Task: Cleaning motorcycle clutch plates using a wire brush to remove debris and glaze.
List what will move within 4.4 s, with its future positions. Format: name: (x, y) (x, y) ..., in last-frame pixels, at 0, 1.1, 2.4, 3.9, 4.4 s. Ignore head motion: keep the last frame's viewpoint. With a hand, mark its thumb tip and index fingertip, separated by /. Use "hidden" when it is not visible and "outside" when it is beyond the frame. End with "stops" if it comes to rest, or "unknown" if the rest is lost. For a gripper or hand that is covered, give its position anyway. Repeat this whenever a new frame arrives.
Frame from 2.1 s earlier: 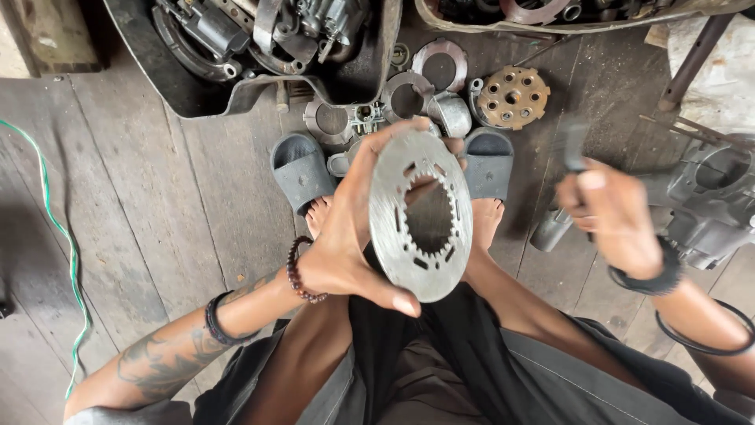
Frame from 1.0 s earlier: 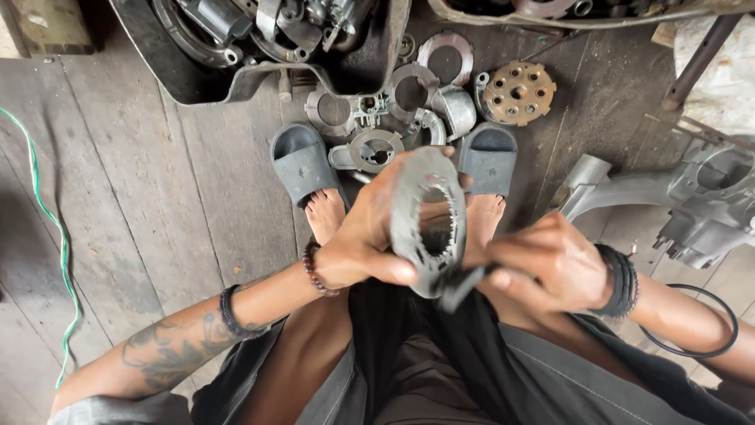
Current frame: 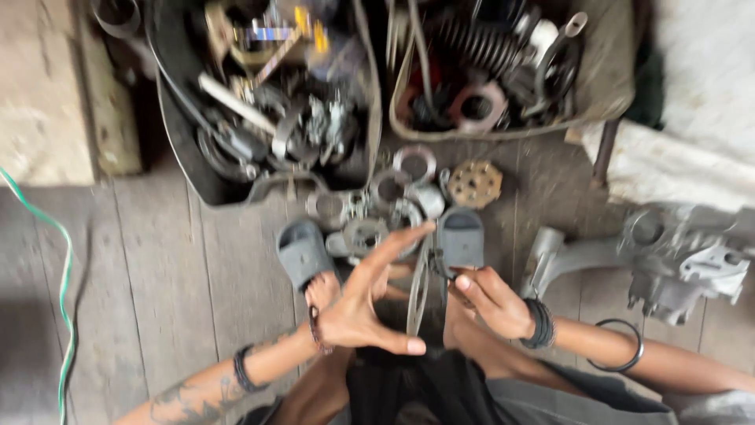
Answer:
silver toothed clutch plate: (419, 287) (431, 300) (425, 290) (426, 280) (402, 256)
small dark wire brush: (449, 275) (461, 270) (463, 267) (461, 253) (436, 306)
left hand: (420, 344)/(429, 228) (438, 368)/(446, 228) (425, 359)/(437, 224) (422, 353)/(439, 219) (403, 320)/(403, 193)
right hand: (461, 279)/(447, 296) (467, 280)/(470, 304) (466, 275)/(473, 295) (473, 259)/(470, 274) (449, 307)/(453, 313)

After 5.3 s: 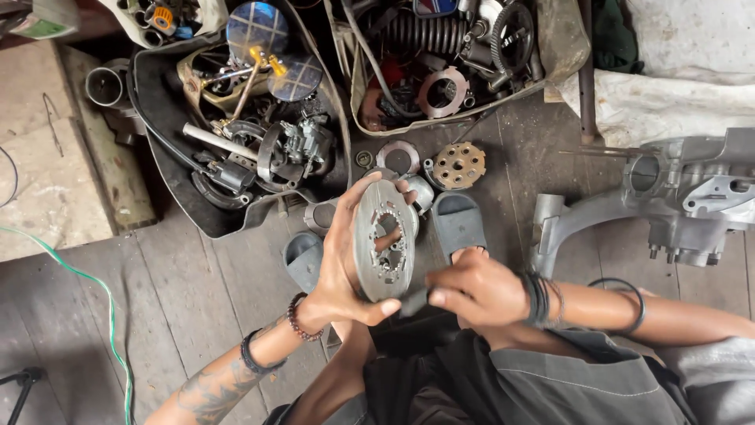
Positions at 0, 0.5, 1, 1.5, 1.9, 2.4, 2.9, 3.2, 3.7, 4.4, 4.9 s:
silver toothed clutch plate: (385, 241) (387, 247) (395, 251) (391, 249) (399, 248) (386, 248) (339, 264) (360, 245) (401, 222) (368, 254) (403, 242)
small dark wire brush: (422, 299) (428, 262) (433, 239) (428, 267) (467, 229) (446, 259) (462, 180) (425, 206) (445, 251) (434, 283) (429, 280)
left hand: (397, 304)/(378, 177) (402, 313)/(383, 180) (403, 313)/(393, 178) (398, 311)/(392, 177) (393, 308)/(414, 171) (381, 291)/(383, 211) (323, 289)/(341, 235) (334, 241)/(359, 222) (369, 226)/(402, 202) (377, 300)/(360, 190) (371, 277)/(403, 191)
right hand: (435, 298)/(429, 289) (439, 268)/(433, 272) (444, 243)/(447, 248) (442, 274)/(458, 278) (467, 231)/(479, 240) (457, 263)/(447, 257) (453, 192)/(467, 186) (415, 206)/(414, 226) (422, 243)/(423, 237) (441, 290)/(437, 285) (431, 285)/(425, 274)

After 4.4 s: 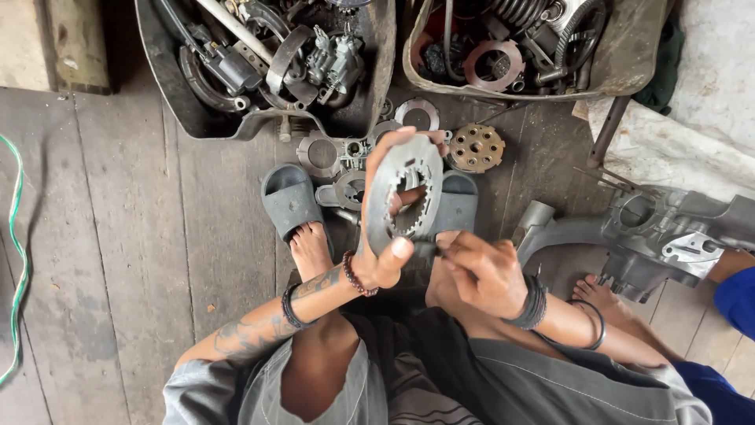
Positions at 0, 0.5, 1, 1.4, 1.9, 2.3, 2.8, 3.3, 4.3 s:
silver toothed clutch plate: (406, 198) (428, 199) (392, 191) (427, 218) (435, 226) (444, 231) (437, 207) (418, 219) (380, 242)
small dark wire brush: (438, 250) (440, 245) (472, 205) (467, 200) (475, 202) (486, 209) (474, 213) (472, 213) (454, 239)
left hand: (412, 252)/(407, 123) (392, 227)/(433, 144) (351, 195)/(407, 119) (408, 248)/(460, 165) (416, 229)/(468, 180) (419, 240)/(484, 187) (423, 235)/(453, 137) (396, 247)/(440, 147) (353, 281)/(409, 168)
right hand: (443, 259)/(442, 253) (440, 251)/(435, 238) (482, 213)/(479, 197) (470, 215)/(475, 180) (477, 213)/(479, 182) (484, 223)/(491, 189) (488, 224)/(481, 200) (487, 223)/(492, 223) (463, 243)/(464, 243)

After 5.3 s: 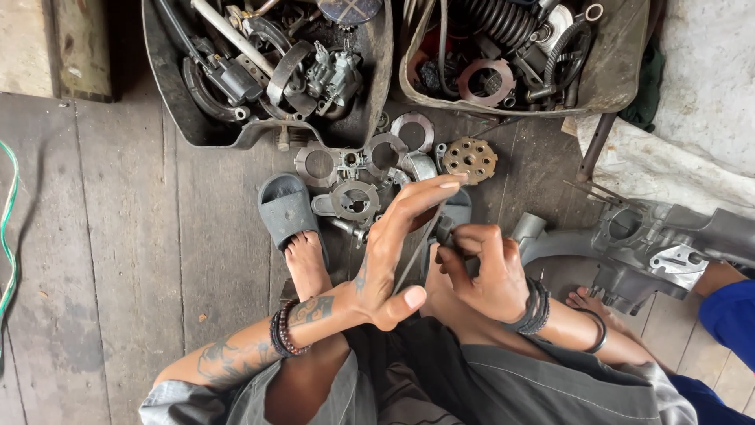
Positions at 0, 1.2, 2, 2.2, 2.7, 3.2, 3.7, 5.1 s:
silver toothed clutch plate: (419, 249) (414, 242) (413, 254) (425, 267) (401, 243) (389, 261) (396, 260) (395, 246)
small dark wire brush: (453, 241) (475, 192) (449, 263) (490, 278) (451, 299) (475, 256) (460, 286) (459, 271)
left hand: (426, 292)/(454, 191) (376, 259)/(441, 161) (382, 319)/(421, 149) (413, 349)/(438, 165) (390, 314)/(399, 138) (375, 345)/(393, 147) (403, 342)/(393, 164) (359, 272)/(422, 170)
right hand: (445, 248)/(461, 234) (484, 203)/(485, 177) (446, 270)/(447, 250) (456, 270)/(469, 261) (453, 310)/(459, 291) (476, 263)/(481, 255) (460, 298)/(468, 286) (444, 267)/(454, 253)

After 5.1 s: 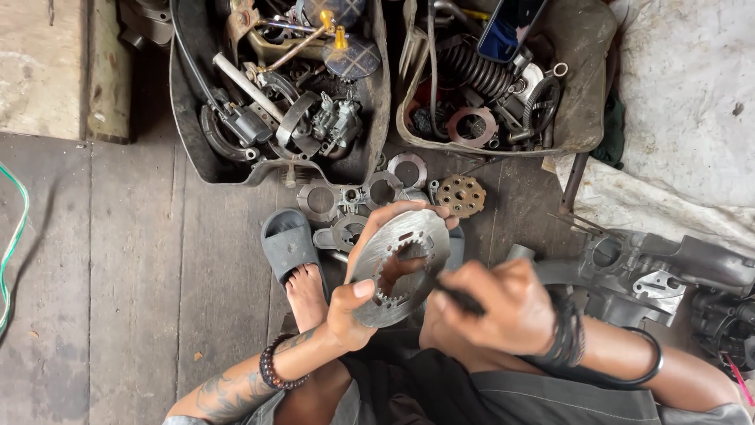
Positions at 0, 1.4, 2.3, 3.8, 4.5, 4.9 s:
silver toothed clutch plate: (401, 268) (413, 298) (423, 354) (388, 337) (400, 332) (398, 319)
small dark wire brush: (457, 296) (449, 261) (440, 341) (423, 284) (415, 295) (411, 294)
left hand: (372, 289)/(421, 203) (379, 312)/(445, 221) (394, 387)/(459, 249) (353, 374)/(419, 237) (367, 373)/(428, 229) (359, 355)/(415, 215)
right hand: (442, 294)/(451, 280) (449, 268)/(454, 251) (440, 347)/(444, 332) (419, 293)/(432, 276) (407, 301)/(421, 283) (401, 301)/(416, 290)

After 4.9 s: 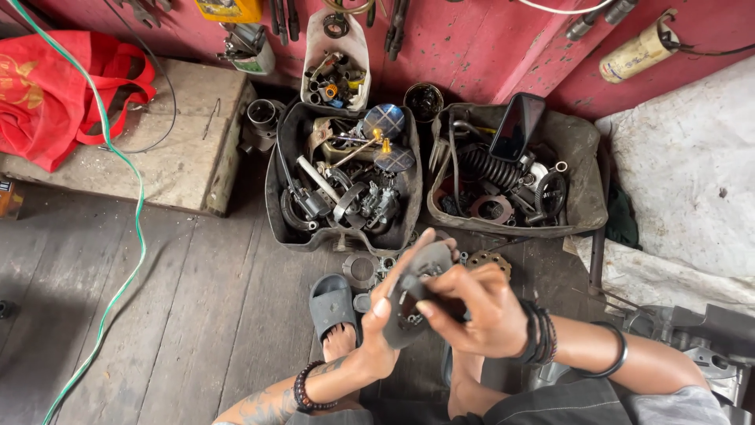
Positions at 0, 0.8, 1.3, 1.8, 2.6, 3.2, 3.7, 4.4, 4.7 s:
silver toothed clutch plate: (418, 295) (416, 299) (422, 305) (411, 299) (412, 309) stops
small dark wire brush: (431, 295) (435, 292) (454, 279) (434, 293) (451, 265) (465, 262) (438, 289) (454, 258) (449, 259)
left hand: (390, 301)/(431, 234) (392, 308)/(431, 236) (397, 314)/(441, 249) (382, 311)/(425, 237) (378, 330)/(436, 259) (378, 340)/(439, 260) (378, 331)/(439, 259) (382, 338)/(442, 259) (381, 331)/(440, 258)
right hand: (423, 303)/(434, 291) (429, 299)/(438, 285) (446, 284)/(458, 272) (431, 298)/(437, 286) (449, 274)/(457, 258) (457, 265)/(468, 251) (444, 289)/(431, 274) (460, 267)/(448, 255) (456, 268)/(442, 254)

